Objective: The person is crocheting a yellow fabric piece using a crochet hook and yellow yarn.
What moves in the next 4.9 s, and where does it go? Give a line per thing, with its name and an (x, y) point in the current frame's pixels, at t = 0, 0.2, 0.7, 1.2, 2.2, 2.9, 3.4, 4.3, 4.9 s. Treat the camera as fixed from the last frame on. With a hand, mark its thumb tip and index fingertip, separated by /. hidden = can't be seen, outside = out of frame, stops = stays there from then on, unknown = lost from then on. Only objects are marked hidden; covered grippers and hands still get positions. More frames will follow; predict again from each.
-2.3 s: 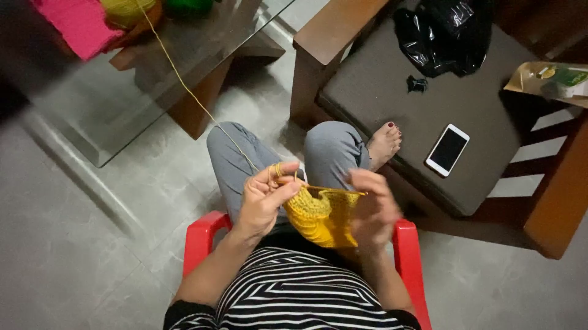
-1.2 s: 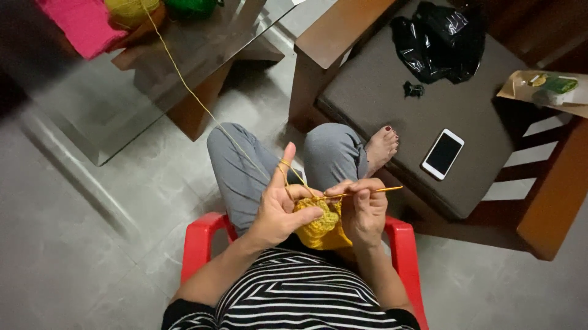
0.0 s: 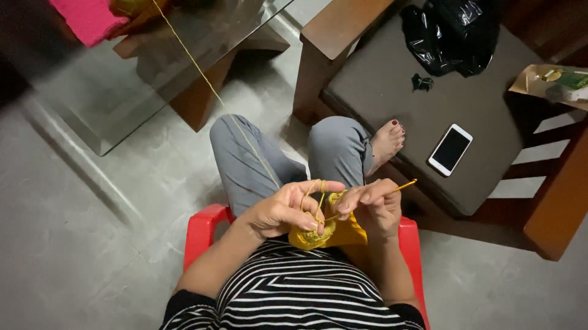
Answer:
yellow crochet piece: (325, 231) (324, 227) (331, 222) (359, 244) (335, 185) (332, 180) (335, 178) (316, 157) (312, 149)
gold crochet hook: (373, 198) (370, 199) (365, 187) (409, 180) (328, 117) (323, 107) (322, 100) (291, 88) (282, 85)
yellow yarn strand: (320, 186) (309, 172) (265, 154) (224, 160) (276, 141) stops
left hand: (317, 230)/(341, 187) (323, 223)/(327, 165) (312, 195)/(270, 133) (226, 174)/(227, 163) outside/(424, 328) (444, 299)/(423, 286) (455, 323)/(441, 300) (427, 312)/(411, 298) (393, 261)/(394, 246)
right hand: (381, 201)/(365, 201) (368, 200)/(356, 198) (365, 184)/(347, 184) (395, 176)/(380, 186) (322, 114)/(320, 121) (316, 105)/(315, 112) (311, 106)/(311, 114) (280, 90)/(284, 98) (272, 91)/(272, 95)

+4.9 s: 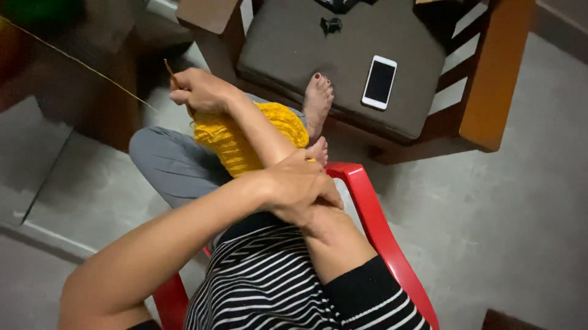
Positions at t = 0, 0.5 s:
left hand: (330, 223)/(331, 208) (329, 251)/(335, 230)

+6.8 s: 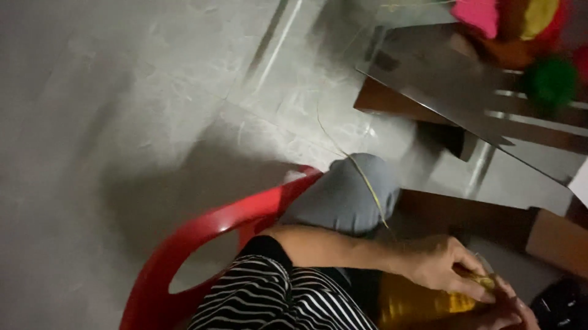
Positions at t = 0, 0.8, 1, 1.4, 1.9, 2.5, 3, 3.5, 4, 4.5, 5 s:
yellow crochet piece: (424, 298) (403, 281) (411, 285) (409, 280) (422, 296) (396, 291) (400, 294) (423, 296) (413, 292) (410, 291) (416, 299)
gold crochet hook: hidden (451, 274) (446, 270) (464, 277) (461, 284) (448, 285) (450, 291) (466, 300) (459, 287) (454, 285) (467, 302)
yellow yarn strand: (379, 209) (365, 216) (374, 217) (436, 266) (459, 228) (484, 246) (466, 253) (444, 220) (446, 224) (451, 227) (457, 237)
left hand: (485, 299)/(486, 296) (433, 269)/(434, 256) (438, 266)/(440, 256) (432, 261)/(420, 271) (449, 287)/(472, 205) (466, 265)/(497, 253) (462, 257)/(468, 268) (440, 275)/(457, 205) (443, 285)/(458, 210) (442, 287)/(458, 214) (443, 293)/(471, 229)
right hand: outside/(484, 302) (465, 283)/(456, 271) (446, 270)/(439, 264) (481, 285)/(471, 273) (477, 295)/(467, 282) (469, 294)/(463, 285) (468, 300)/(459, 289) (454, 300)/(460, 283) (475, 300)/(469, 288) (468, 301)/(464, 285) (489, 319)/(479, 301)

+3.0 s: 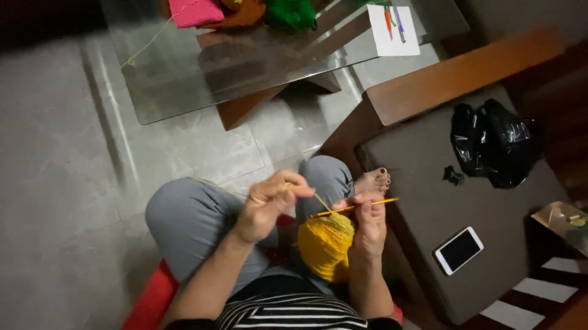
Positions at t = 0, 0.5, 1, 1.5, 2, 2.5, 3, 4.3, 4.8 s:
gold crochet hook: (355, 207) (349, 210) (353, 199) (351, 200) (367, 204) (367, 207) (367, 205) (365, 216) (357, 220)
yellow yarn strand: (296, 186) (285, 171) (290, 172) (292, 172) (300, 175) (300, 174) (302, 176) (298, 177) (297, 178)
left hand: (293, 192)/(310, 193) (321, 209)/(282, 153) (327, 215)/(288, 155) (325, 218)/(292, 157) (325, 223)/(306, 159) (322, 220)/(306, 159) (323, 221)/(313, 162) (313, 212)/(308, 166) (307, 204)/(304, 161)
right hand: (368, 201)/(359, 199) (339, 219)/(338, 201) (368, 199)/(360, 193) (367, 203)/(358, 194) (387, 201)/(373, 195) (378, 207)/(363, 203) (383, 204)/(367, 201) (371, 217)/(356, 209) (351, 217)/(340, 209)

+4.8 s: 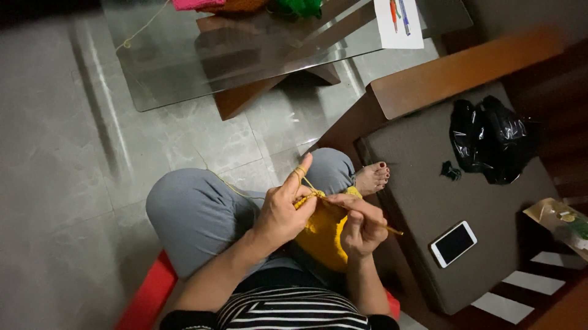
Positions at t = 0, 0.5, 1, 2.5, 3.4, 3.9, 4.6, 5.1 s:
gold crochet hook: (362, 215) (352, 227) (364, 216) (363, 207) (351, 204) (371, 207) (343, 219) (361, 203)
yellow yarn strand: (300, 171) (298, 165) (290, 159) (302, 167) (293, 161) (304, 169) (304, 180) (292, 161)
left hand: (310, 197)/(308, 154) (314, 203)/(324, 185) (322, 208)/(293, 148) (323, 206)/(330, 179) (323, 210)/(295, 149) (323, 210)/(320, 159) (318, 207)/(312, 163) (319, 202)/(301, 148)
right hand: (355, 211)/(344, 203) (335, 225)/(330, 212) (363, 216)/(350, 204) (373, 212)/(357, 206) (358, 206)/(346, 200) (387, 209)/(370, 206) (324, 205)/(326, 198) (365, 204)/(357, 195)

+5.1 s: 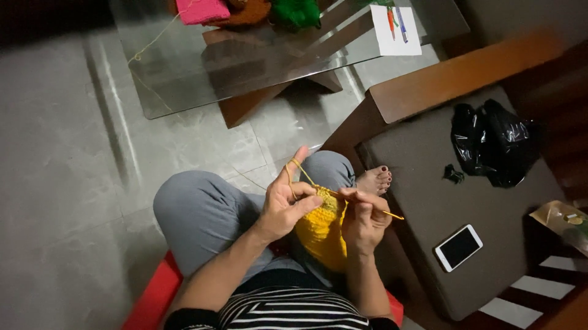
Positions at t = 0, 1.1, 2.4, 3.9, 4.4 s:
yellow crochet piece: (322, 231) (320, 235) (322, 233) (331, 248) (358, 274)
gold crochet hook: (361, 203) (351, 215) (363, 218) (368, 231) (368, 257)
yellow yarn strand: (293, 162) (296, 167) (285, 159) (311, 176) (319, 181)
left hand: (320, 201)/(302, 150) (319, 203)/(303, 156) (318, 206)/(294, 148) (336, 225)/(327, 162) (347, 238)/(323, 158)
right hand: (365, 204)/(357, 195) (335, 205)/(332, 199) (364, 222)/(356, 209) (355, 226)/(354, 217) (354, 255)/(355, 240)

